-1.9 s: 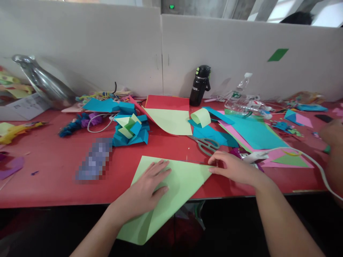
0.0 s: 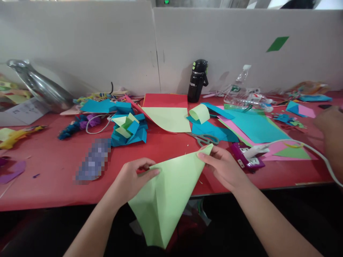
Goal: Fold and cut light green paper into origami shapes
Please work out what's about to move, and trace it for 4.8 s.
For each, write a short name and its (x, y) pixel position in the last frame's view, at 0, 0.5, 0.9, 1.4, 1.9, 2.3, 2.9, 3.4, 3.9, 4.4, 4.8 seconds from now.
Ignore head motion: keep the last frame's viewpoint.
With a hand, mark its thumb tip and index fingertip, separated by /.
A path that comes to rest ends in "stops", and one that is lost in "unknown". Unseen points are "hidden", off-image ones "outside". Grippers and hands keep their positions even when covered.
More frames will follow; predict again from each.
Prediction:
light green paper sheet: (168, 191) (164, 193) (162, 192) (163, 190) (158, 192) stops
left hand: (159, 169)/(155, 169) (156, 177)/(154, 174) (156, 178)/(154, 174) (155, 178)/(152, 172) (152, 176)/(148, 171) (149, 178)/(146, 170) (149, 178)/(146, 174) (149, 179)/(146, 174) (149, 180)/(147, 176) (150, 180)/(148, 176) (151, 179)/(148, 179)
right hand: (199, 153)/(198, 153) (197, 156)/(195, 153) (199, 152)/(196, 152) (204, 150)/(201, 151) (204, 150)/(202, 150) (205, 152)/(203, 151) (206, 153)/(203, 151) (210, 150)/(206, 150) (208, 150)/(207, 150) (208, 150)/(207, 150) (206, 147)/(204, 148)

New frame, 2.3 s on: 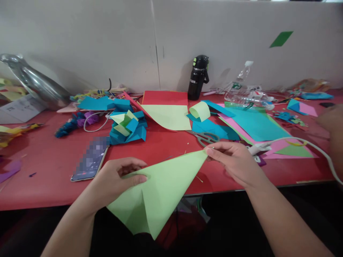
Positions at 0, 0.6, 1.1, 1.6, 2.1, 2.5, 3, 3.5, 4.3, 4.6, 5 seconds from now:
light green paper sheet: (156, 190) (157, 190) (156, 191) (156, 190) (156, 190) (157, 193) (151, 204) (149, 205) (153, 207) stops
left hand: (149, 176)/(145, 168) (148, 177)/(145, 173) (148, 177)/(145, 173) (148, 178)/(146, 175) stops
right hand: (206, 151)/(204, 150) (207, 151)/(204, 150) (211, 148)/(207, 148) (209, 148)/(208, 149) (209, 148)/(208, 148) (207, 145)/(205, 146) (196, 146)/(195, 149) (196, 145)/(194, 149) (199, 147)/(196, 148) stops

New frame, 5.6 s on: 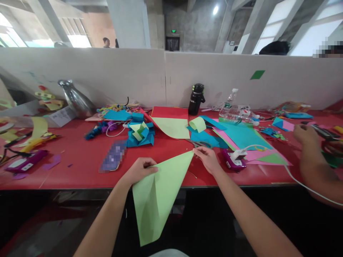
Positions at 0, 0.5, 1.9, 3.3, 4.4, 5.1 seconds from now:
light green paper sheet: (159, 191) (160, 191) (170, 147) (173, 153) (176, 150) (173, 141)
left hand: (159, 169)/(157, 170) (160, 169)/(158, 170) (165, 135)/(160, 138) (170, 141)/(163, 142) (169, 136)/(163, 138) (164, 131)/(159, 134)
right hand: (195, 150)/(193, 151) (194, 150)/(193, 152) (184, 125)/(182, 128) (193, 120)/(192, 122) (184, 128)/(186, 133) (182, 131)/(186, 137)

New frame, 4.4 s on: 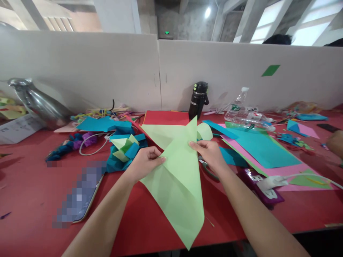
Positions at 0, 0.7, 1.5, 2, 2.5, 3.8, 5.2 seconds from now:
light green paper sheet: (179, 181) (174, 165) (164, 143) (162, 137) (172, 150) (187, 211) (211, 179)
left hand: (167, 158)/(159, 161) (160, 151)/(152, 155) (150, 143)/(143, 146) (145, 140)/(141, 143) (158, 146)/(152, 150) (175, 178)/(171, 185) (163, 162)/(163, 169)
right hand: (190, 144)/(191, 150) (187, 149)/(192, 156) (190, 149)/(186, 149) (192, 145)/(189, 146) (194, 143)/(190, 147) (187, 180)/(187, 184) (171, 161)/(166, 157)

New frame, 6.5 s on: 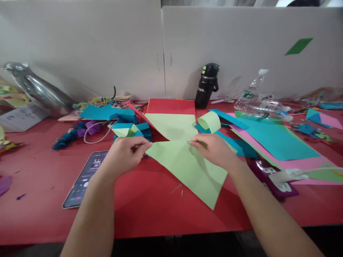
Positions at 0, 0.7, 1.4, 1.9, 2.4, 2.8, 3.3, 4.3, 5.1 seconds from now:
light green paper sheet: (194, 166) (201, 173) (198, 122) (174, 126) (186, 198) (190, 218) (183, 137) (191, 153) (196, 192)
left hand: (150, 145)/(149, 150) (162, 154)/(165, 158) (169, 138)/(166, 132) (161, 135)/(160, 138) (148, 153)/(152, 151) (194, 171)/(189, 177) (160, 133)/(157, 127) (146, 133)/(154, 135) (177, 158)/(177, 145)
right hand: (191, 143)/(191, 149) (195, 147)/(192, 152) (224, 119)/(218, 121) (200, 135)/(197, 136) (205, 147)/(205, 149) (198, 151)/(191, 151) (204, 133)/(197, 127) (205, 138)/(202, 137) (187, 160)/(182, 155)

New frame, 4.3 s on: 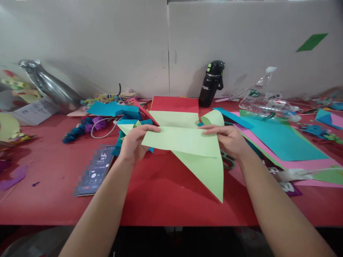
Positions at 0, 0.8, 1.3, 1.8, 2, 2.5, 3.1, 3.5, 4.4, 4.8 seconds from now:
light green paper sheet: (193, 148) (197, 186) (205, 182) (210, 191) (220, 193) (202, 193) (181, 184) (173, 194) (195, 170) (191, 158)
left hand: (150, 129)/(157, 131) (180, 153)/(179, 142) (175, 138)/(179, 133) (178, 138)/(177, 138) (179, 140)/(177, 139) (174, 132)/(171, 141) (181, 142)/(178, 148) (187, 152)/(186, 157) (176, 149)/(176, 157) (178, 146)/(175, 141)
right hand: (208, 135)/(205, 134) (189, 156)/(184, 151) (188, 144)/(184, 139) (199, 132)/(184, 139) (195, 138)/(185, 139) (179, 153)/(178, 150) (187, 139)/(187, 134) (191, 142)/(191, 145) (209, 127)/(210, 130) (214, 124)/(216, 127)

